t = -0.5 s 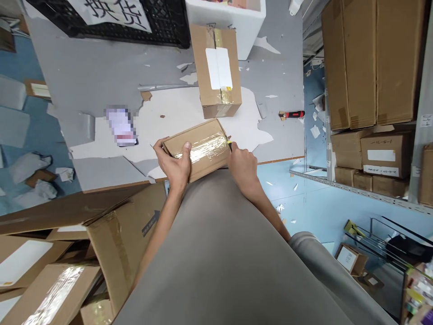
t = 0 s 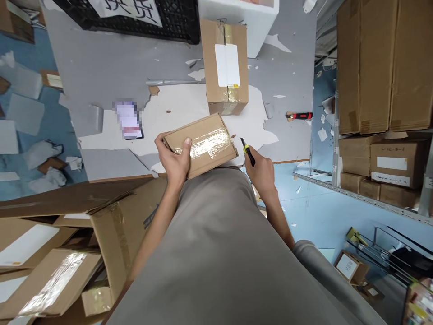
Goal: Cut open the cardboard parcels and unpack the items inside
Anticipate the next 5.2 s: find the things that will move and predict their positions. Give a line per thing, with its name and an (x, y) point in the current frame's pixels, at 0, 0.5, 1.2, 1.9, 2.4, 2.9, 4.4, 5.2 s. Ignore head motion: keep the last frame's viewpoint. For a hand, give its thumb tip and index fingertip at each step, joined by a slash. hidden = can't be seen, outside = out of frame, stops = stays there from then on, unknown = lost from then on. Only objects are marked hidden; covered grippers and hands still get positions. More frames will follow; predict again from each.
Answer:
taped cardboard parcel: (201, 146) (204, 146) (201, 138) (198, 148) (197, 147) (194, 156) (205, 156) (206, 143)
yellow and black utility knife: (249, 154) (238, 152) (231, 142) (240, 154) (231, 139) hidden hidden (256, 148)
left hand: (190, 139)/(170, 133) (191, 138)/(170, 132) (191, 137)/(168, 132) (191, 139)/(170, 133) (191, 141)/(169, 134) (191, 141)/(169, 134) (176, 136)/(177, 137) (210, 162)/(220, 150)
right hand: (249, 156)/(246, 151) (240, 155)/(236, 151) (229, 156)/(232, 142) (240, 154)/(237, 146) (228, 148)/(229, 142) unknown

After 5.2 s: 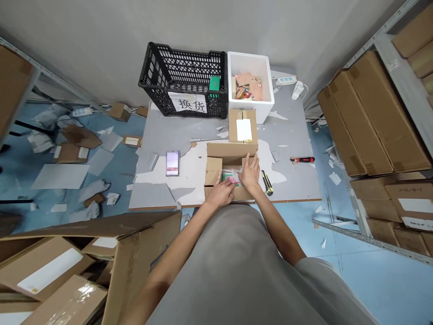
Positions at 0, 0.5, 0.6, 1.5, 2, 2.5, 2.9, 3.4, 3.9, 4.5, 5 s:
taped cardboard parcel: (230, 172) (231, 178) (230, 178) (232, 173) (234, 173) (235, 184) stops
green and pink product box: (230, 179) (230, 179) (230, 179) (230, 179) (234, 177) (234, 172) (229, 161) (177, 204) (144, 239) (108, 322) (97, 314)
left hand: (228, 194)/(237, 184) (211, 188)/(210, 179) (211, 187)/(211, 179) (224, 181)/(228, 174) (224, 183)/(228, 173) (212, 175)/(221, 166) (220, 149)/(221, 127) (184, 141)/(200, 134) (173, 164)/(173, 162) (138, 206)/(169, 182) (148, 207)/(177, 196)
right hand: (241, 173)/(248, 154) (264, 175)/(258, 165) (259, 176)/(253, 173) (236, 191)/(237, 158) (235, 190)/(236, 159) (235, 185)/(238, 166) (236, 176)/(239, 162) (219, 197)/(216, 192) (190, 226)/(210, 193) (204, 243)/(206, 221) (188, 251)/(197, 225)

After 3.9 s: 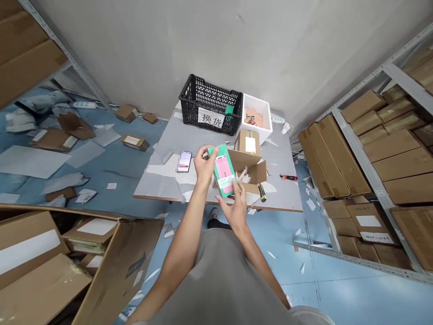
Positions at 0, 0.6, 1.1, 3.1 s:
green and pink product box: (223, 170) (216, 193) (212, 189) (230, 80)
left hand: (219, 148)/(213, 148) (207, 160)/(214, 157) (203, 168)/(215, 170) (218, 100)/(216, 96)
right hand: (217, 196)/(231, 177) (231, 204)/(229, 194) (219, 208)/(227, 192) (221, 97)/(222, 99)

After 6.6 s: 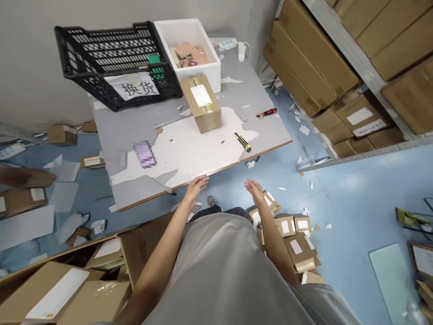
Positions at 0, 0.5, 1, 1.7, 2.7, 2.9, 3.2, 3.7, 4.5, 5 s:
taped cardboard parcel with white labels: (201, 102) (201, 102) (201, 104) (196, 132) (196, 144) (198, 147) (199, 148) (199, 143) (202, 152) (204, 150)
left hand: (208, 176)/(207, 176) (193, 142)/(191, 138) (201, 118)/(189, 111) (188, 156)/(182, 152) (176, 162)/(176, 158) (175, 157)/(176, 159) (175, 163)/(181, 165) (171, 150)/(172, 151) (183, 169)/(184, 165) (175, 154)/(184, 163)
right hand: (247, 180)/(247, 181) (227, 135)/(228, 135) (217, 111)/(219, 111) (215, 115)/(219, 107) (214, 147)/(213, 142) (214, 141)/(215, 142) (221, 146)/(221, 151) (217, 135)/(219, 139) (220, 155)/(220, 152) (224, 136)/(222, 144)

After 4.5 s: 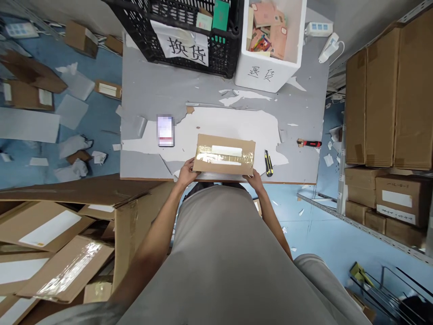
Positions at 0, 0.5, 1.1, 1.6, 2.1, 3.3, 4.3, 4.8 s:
taped cardboard parcel with white labels: (225, 155) (229, 155) (229, 151) (226, 149) (244, 152) (200, 152) (226, 159) (232, 145)
left hand: (200, 171)/(202, 164) (200, 156)/(203, 163) (200, 153)/(198, 151) (201, 148)/(199, 142) (254, 173)/(256, 158) (168, 153)/(170, 152) (197, 158)/(196, 156) (204, 144)/(202, 139)
right hand: (242, 174)/(243, 168) (256, 160)/(249, 161) (254, 159)/(253, 156) (251, 152)/(249, 152) (273, 153)/(269, 162) (193, 154)/(195, 158) (250, 162)/(253, 167) (264, 152)/(264, 154)

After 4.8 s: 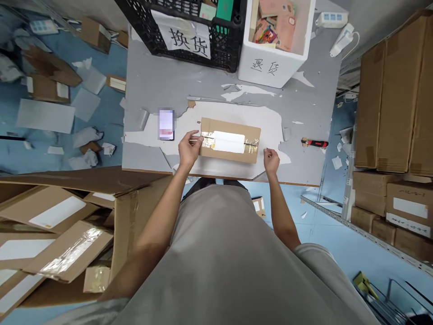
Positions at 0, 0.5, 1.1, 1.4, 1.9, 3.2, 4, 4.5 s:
taped cardboard parcel with white labels: (229, 141) (230, 143) (227, 141) (226, 141) (226, 143) (220, 141) (239, 152) (231, 155)
yellow and black utility knife: (266, 156) (268, 151) (174, 141) (170, 140) (171, 142) (264, 160) (270, 165) (244, 170)
left hand: (201, 138)/(200, 133) (203, 141)/(206, 136) (205, 144)/(208, 139) (205, 146)/(208, 140) (207, 146)/(209, 139) (196, 141)/(195, 137) (215, 157)/(211, 152) (211, 145)/(209, 139)
right hand: (264, 150)/(264, 152) (270, 155)/(275, 150) (213, 148)/(213, 141) (212, 147)/(214, 141) (213, 146)/(212, 140) (256, 151)/(258, 158) (261, 157)/(267, 167) (255, 163)/(259, 160)

